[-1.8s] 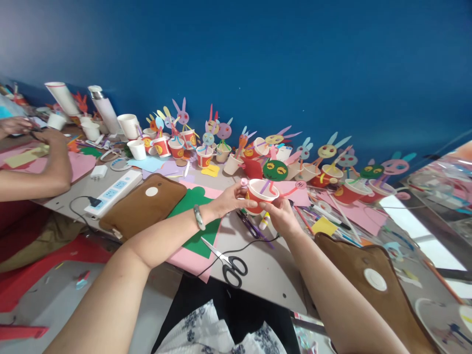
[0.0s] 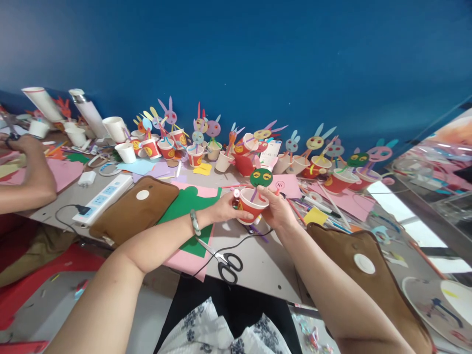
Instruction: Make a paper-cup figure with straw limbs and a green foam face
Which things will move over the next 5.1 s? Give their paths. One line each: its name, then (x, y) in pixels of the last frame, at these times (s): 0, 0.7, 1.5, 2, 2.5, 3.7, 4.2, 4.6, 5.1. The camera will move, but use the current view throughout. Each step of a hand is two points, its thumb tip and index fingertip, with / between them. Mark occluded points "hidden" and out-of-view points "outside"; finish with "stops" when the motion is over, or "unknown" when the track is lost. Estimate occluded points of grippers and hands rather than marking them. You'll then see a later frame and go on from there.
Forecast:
red paper-cup figure with green face: (251, 205) (251, 204) (249, 199) stops
left hand: (256, 221)/(259, 193) (254, 219)/(254, 188) (254, 212)/(251, 194) (252, 205)/(247, 189) (254, 210)/(251, 192) stops
right hand: (258, 185)/(255, 187) (258, 184)/(253, 186) (259, 184)/(257, 184) (275, 176)/(269, 178) (274, 176)/(271, 183) (278, 174)/(275, 176) stops

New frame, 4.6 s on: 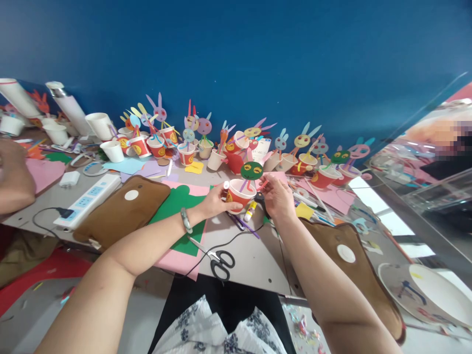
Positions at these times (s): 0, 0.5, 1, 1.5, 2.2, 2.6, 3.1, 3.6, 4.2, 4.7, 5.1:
left hand: (245, 207)/(242, 189) (244, 206)/(240, 188) (244, 206)/(240, 187) (244, 207)/(241, 187) (244, 206)/(241, 184) (244, 206)/(241, 187) (244, 206)/(241, 187) (244, 206)/(240, 187) (243, 204)/(239, 187) (243, 200)/(238, 185) (240, 195)/(236, 183)
right hand: (266, 173)/(266, 177) (266, 173)/(265, 177) (265, 172)/(264, 177) (264, 173)/(264, 178) (264, 174)/(263, 178) (264, 173)/(264, 178) (264, 174)/(262, 178) (264, 173)/(262, 178) (266, 172)/(262, 177) (265, 172)/(257, 175) (245, 183)/(244, 181)

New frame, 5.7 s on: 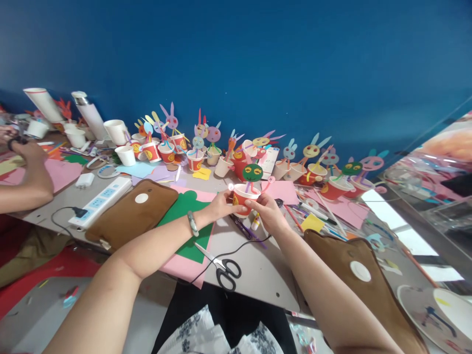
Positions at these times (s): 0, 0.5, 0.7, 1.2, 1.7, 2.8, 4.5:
left hand: (249, 209)/(245, 197) (234, 183)/(232, 187) (236, 185)/(233, 189) (235, 184)/(233, 191) (238, 184)/(235, 187) (238, 184)/(236, 188) unknown

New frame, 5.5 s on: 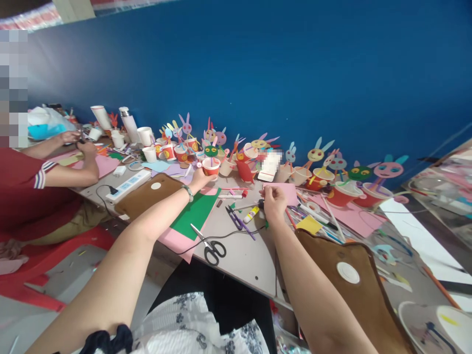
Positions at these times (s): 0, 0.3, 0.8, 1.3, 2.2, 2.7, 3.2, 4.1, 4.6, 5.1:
red paper scrap: (246, 171) (246, 171) (246, 171) (246, 171) (246, 171) (246, 171) (246, 171) (242, 171) (243, 177) (231, 180)
right hand: (266, 184)/(264, 189) (266, 184)/(265, 190) (263, 184)/(263, 192) (259, 187)/(259, 194) (255, 190)/(254, 192) (247, 191)/(247, 184) (242, 188)/(242, 180) (243, 203)/(243, 187) (251, 207)/(246, 189) (245, 208)/(237, 193)

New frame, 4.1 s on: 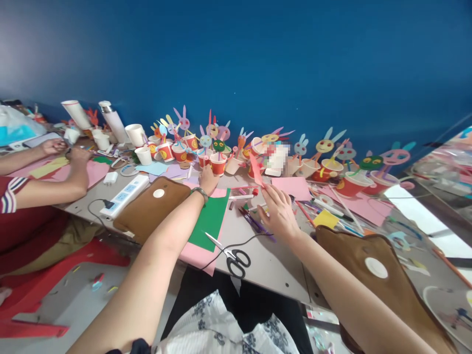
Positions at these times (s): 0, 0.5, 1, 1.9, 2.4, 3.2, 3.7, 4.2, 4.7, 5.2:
red paper scrap: (255, 170) (255, 176) (245, 180) (207, 181) (204, 192) (198, 208) (198, 203) (198, 211) (223, 207) (250, 207)
right hand: (259, 205)/(258, 188) (267, 208)/(261, 189) (261, 210)/(252, 194) (257, 213)/(247, 202) (252, 217)/(247, 211) (252, 217)/(248, 213) (252, 217)/(248, 214) (252, 217)/(248, 214) (251, 218)/(246, 210) (262, 206)/(258, 208)

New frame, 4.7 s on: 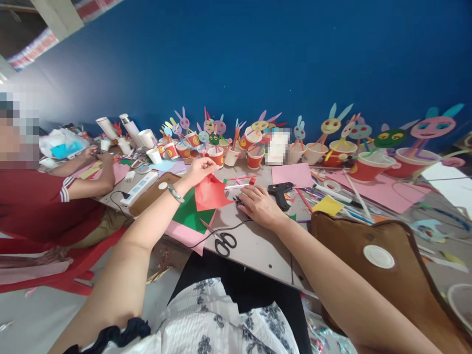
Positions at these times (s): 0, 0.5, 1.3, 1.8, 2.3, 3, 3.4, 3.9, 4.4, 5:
red paper scrap: (211, 194) (237, 193) (216, 167) (245, 185) (250, 191) (248, 191) (249, 189) (247, 190) (247, 188) (243, 192)
left hand: (221, 167)/(215, 169) (242, 182)/(238, 172) (213, 164)/(210, 164) (238, 179)/(239, 177) (246, 188)/(249, 184) (245, 189)/(249, 182) (241, 181)/(246, 186) (242, 188)/(243, 188) (242, 188)/(249, 183) (240, 191)/(243, 189)
right hand: (241, 204)/(238, 197) (250, 192)/(248, 195) (258, 189)/(257, 193) (256, 187)/(262, 180) (262, 185)/(265, 190) (260, 186)/(264, 192) (262, 185)/(266, 191) (260, 186)/(263, 192) (257, 188)/(261, 196) (253, 191)/(256, 200)

